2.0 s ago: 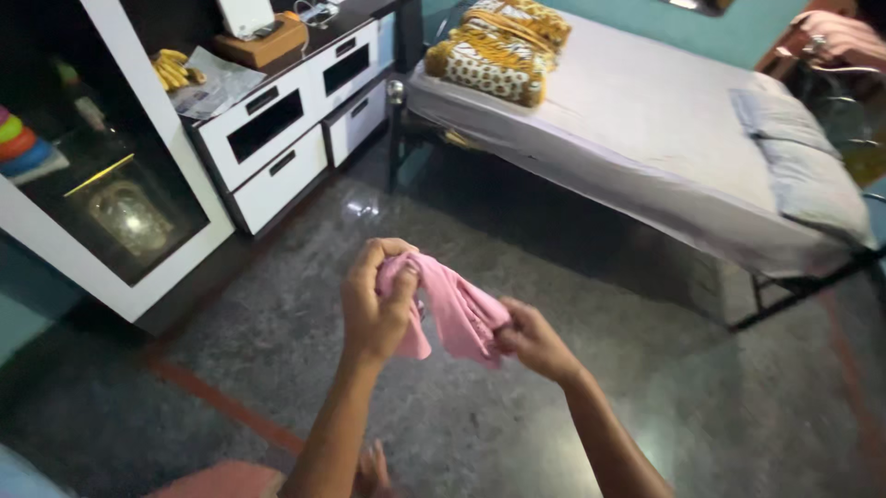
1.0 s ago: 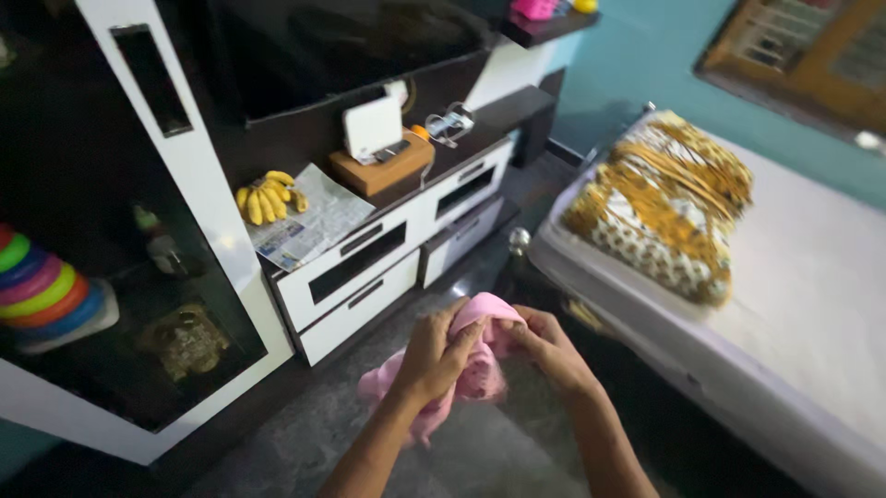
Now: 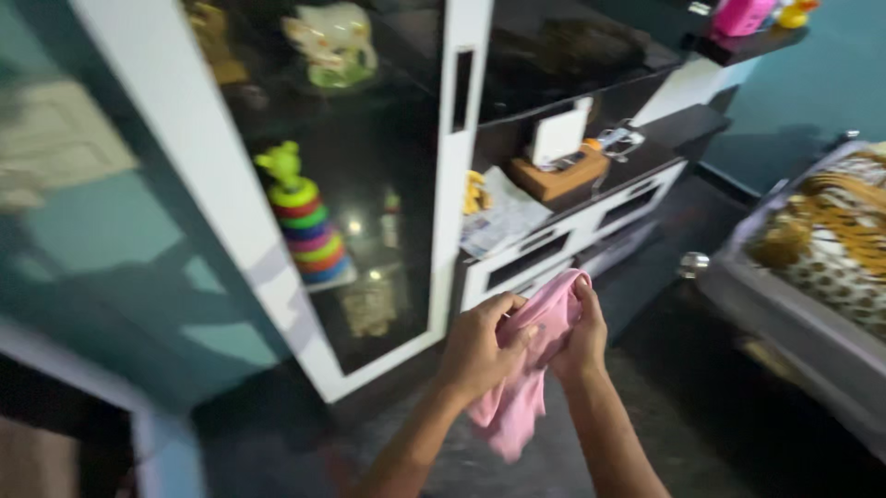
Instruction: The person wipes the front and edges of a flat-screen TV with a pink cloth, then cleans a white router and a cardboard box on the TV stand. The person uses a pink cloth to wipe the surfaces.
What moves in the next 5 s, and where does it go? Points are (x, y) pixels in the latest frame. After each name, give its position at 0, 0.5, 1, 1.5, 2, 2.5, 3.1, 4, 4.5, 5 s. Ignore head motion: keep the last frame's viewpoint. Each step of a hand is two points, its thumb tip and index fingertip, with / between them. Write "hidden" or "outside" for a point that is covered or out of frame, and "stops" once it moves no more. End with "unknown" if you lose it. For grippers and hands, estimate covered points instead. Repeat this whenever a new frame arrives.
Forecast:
pink cloth: (533, 357) (387, 338) (266, 314) (199, 346) (127, 341) (130, 343) (240, 400) (525, 323) (566, 262) (594, 252)
left hand: (535, 328)/(529, 309) (374, 296)/(366, 291) (247, 258)/(249, 246) (169, 255)/(97, 214) (132, 247)/(54, 203) (137, 248)/(99, 204) (263, 312)/(277, 308) (532, 271)/(536, 274) (572, 232)/(591, 216) (576, 199)/(577, 213)
right hand: (583, 281)/(569, 276) (408, 266)/(402, 258) (284, 240)/(285, 235) (185, 274)/(211, 246) (133, 285)/(155, 248) (133, 276)/(151, 245) (304, 329)/(306, 321) (578, 312)/(574, 310) (588, 234)/(591, 229) (646, 241)/(632, 242)

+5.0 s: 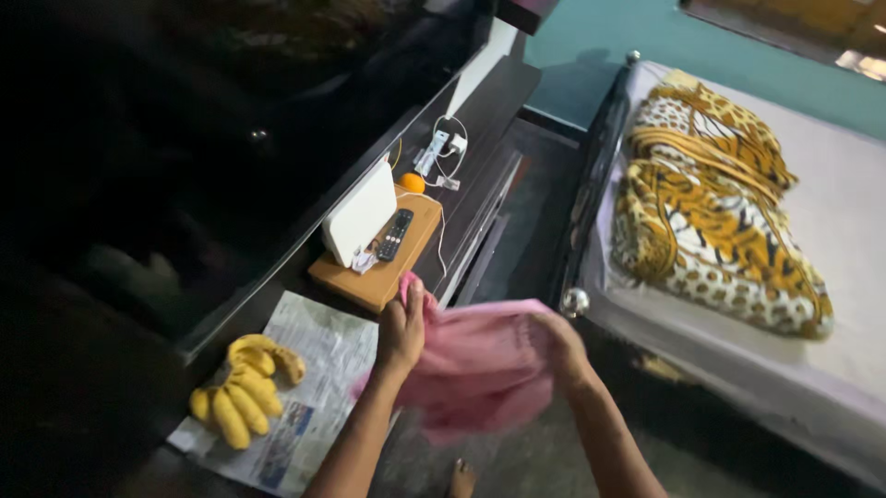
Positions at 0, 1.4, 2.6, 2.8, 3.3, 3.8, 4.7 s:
pink cloth: (473, 362) (465, 268) (515, 211) (521, 204) (527, 169) (485, 193) (503, 139)
black remote control: (395, 234) (401, 215) (461, 184) (463, 178) (458, 168) stops
left hand: (417, 279)/(425, 295) (404, 252)/(389, 228) (464, 211)/(452, 192) (469, 204)/(456, 188) (524, 157)/(518, 141) (468, 130)/(470, 155) (506, 84)/(487, 67)
right hand: (542, 314)/(520, 313) (492, 259)/(478, 255) (535, 189)/(535, 187) (536, 182)/(535, 180) (542, 160)/(532, 148) (503, 205)/(500, 191) (528, 162)/(530, 102)

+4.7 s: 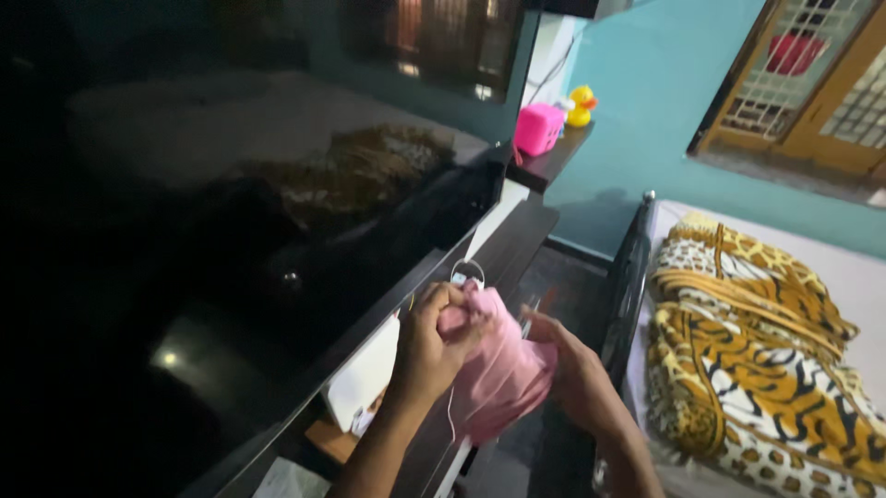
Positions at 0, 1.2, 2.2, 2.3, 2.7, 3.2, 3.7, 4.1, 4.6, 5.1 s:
pink cloth: (498, 367) (434, 415) (357, 363) (334, 338) (151, 216) (184, 244) (88, 180) (115, 210) (233, 230) (171, 202)
left hand: (492, 322)/(473, 305) (445, 318)/(442, 308) (362, 323)/(359, 286) (294, 310)/(278, 259) outside outside outside outside outside outside
right hand: (530, 381)/(528, 314) (519, 361)/(496, 335) (367, 316)/(383, 287) (363, 270)/(388, 259) (152, 122)/(156, 76) (151, 88)/(145, 42) (19, 172)/outside outside (225, 117)/(204, 108) outside

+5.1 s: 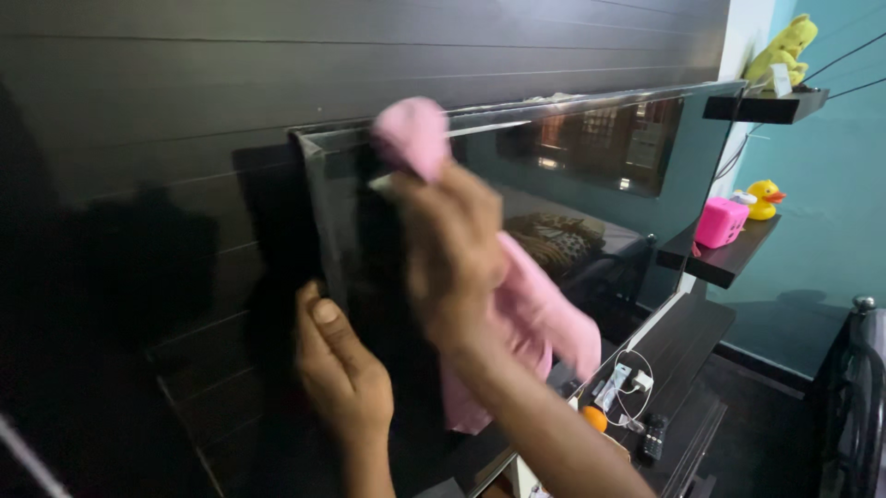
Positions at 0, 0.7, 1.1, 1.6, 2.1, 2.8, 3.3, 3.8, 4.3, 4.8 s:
pink cloth: (505, 290) (543, 285) (476, 246) (575, 253) (561, 213) (583, 198) (641, 179) (647, 175) (665, 173) (683, 175)
left hand: (327, 301)/(351, 295) (353, 349)/(317, 336) (562, 341)/(478, 306) (592, 335)/(554, 312) (608, 274)/(578, 258) (643, 269)/(620, 257) (683, 234)/(663, 227) (661, 233)/(649, 219) (680, 227)/(671, 210) (695, 221)/(686, 206)
right hand: (411, 212)/(402, 186) (568, 160)/(564, 130) (478, 224)/(483, 212) (593, 151)/(606, 139) (557, 192)/(555, 161) (573, 186)/(572, 156) (636, 150)/(639, 126) (652, 154)/(654, 124) (670, 144)/(671, 116) (690, 136)/(693, 117)

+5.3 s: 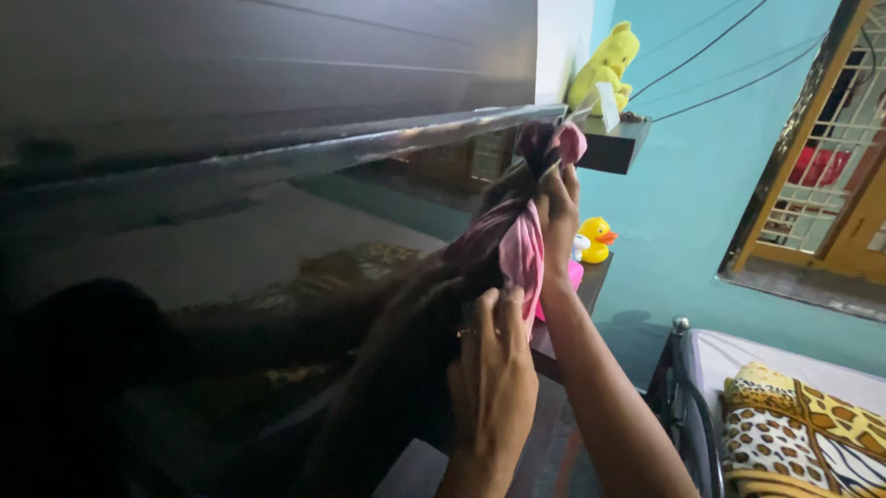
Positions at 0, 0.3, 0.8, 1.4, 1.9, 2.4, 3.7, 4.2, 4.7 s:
pink cloth: (526, 242) (526, 257) (532, 279) (519, 310) (488, 358) (473, 399) (527, 354) (512, 393) (468, 471)
left hand: (526, 324)/(512, 290) (530, 336)/(522, 305) (522, 363)/(523, 331) (522, 408)/(519, 368) (493, 472)/(487, 424) outside/(490, 465) (522, 432)/(516, 404) (509, 488)/(503, 450) outside
right hand: (545, 179)/(550, 153) (543, 186)/(545, 139) (544, 223)/(548, 195) (528, 252)/(534, 231) (500, 280)/(515, 242) (470, 345)/(492, 299) (536, 297)/(541, 279) (521, 321)/(530, 301) (477, 388)/(491, 358)

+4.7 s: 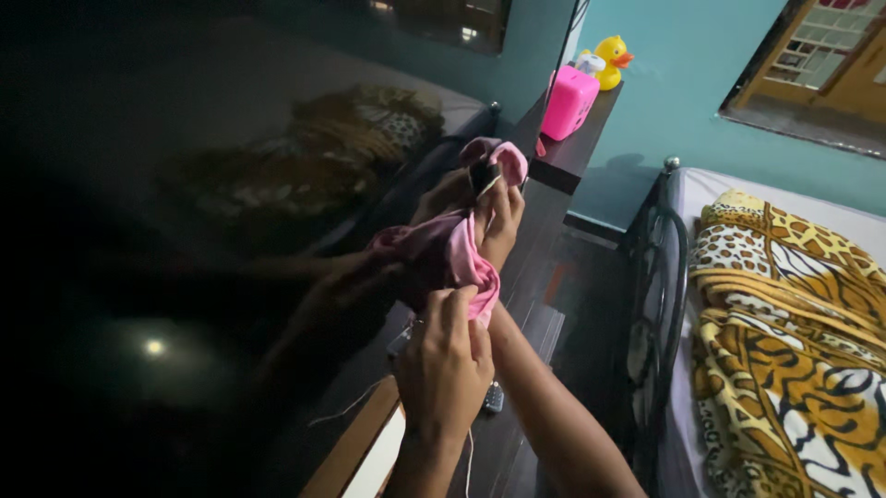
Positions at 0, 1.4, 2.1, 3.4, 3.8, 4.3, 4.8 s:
pink cloth: (478, 246) (500, 231) (497, 243) (464, 315) (474, 278) (484, 281) (462, 321)
left hand: (475, 319)/(468, 290) (498, 278)/(494, 256) (491, 292)/(490, 263) (465, 375)/(464, 347) (474, 330)/(475, 307) (474, 335)/(475, 311) (455, 393)/(458, 360)
right hand: (482, 197)/(494, 172) (505, 195)/(509, 183) (499, 214)/(491, 202) (473, 316)/(477, 288) (474, 250)/(481, 228) (490, 249)/(499, 231) (458, 286)/(481, 259)

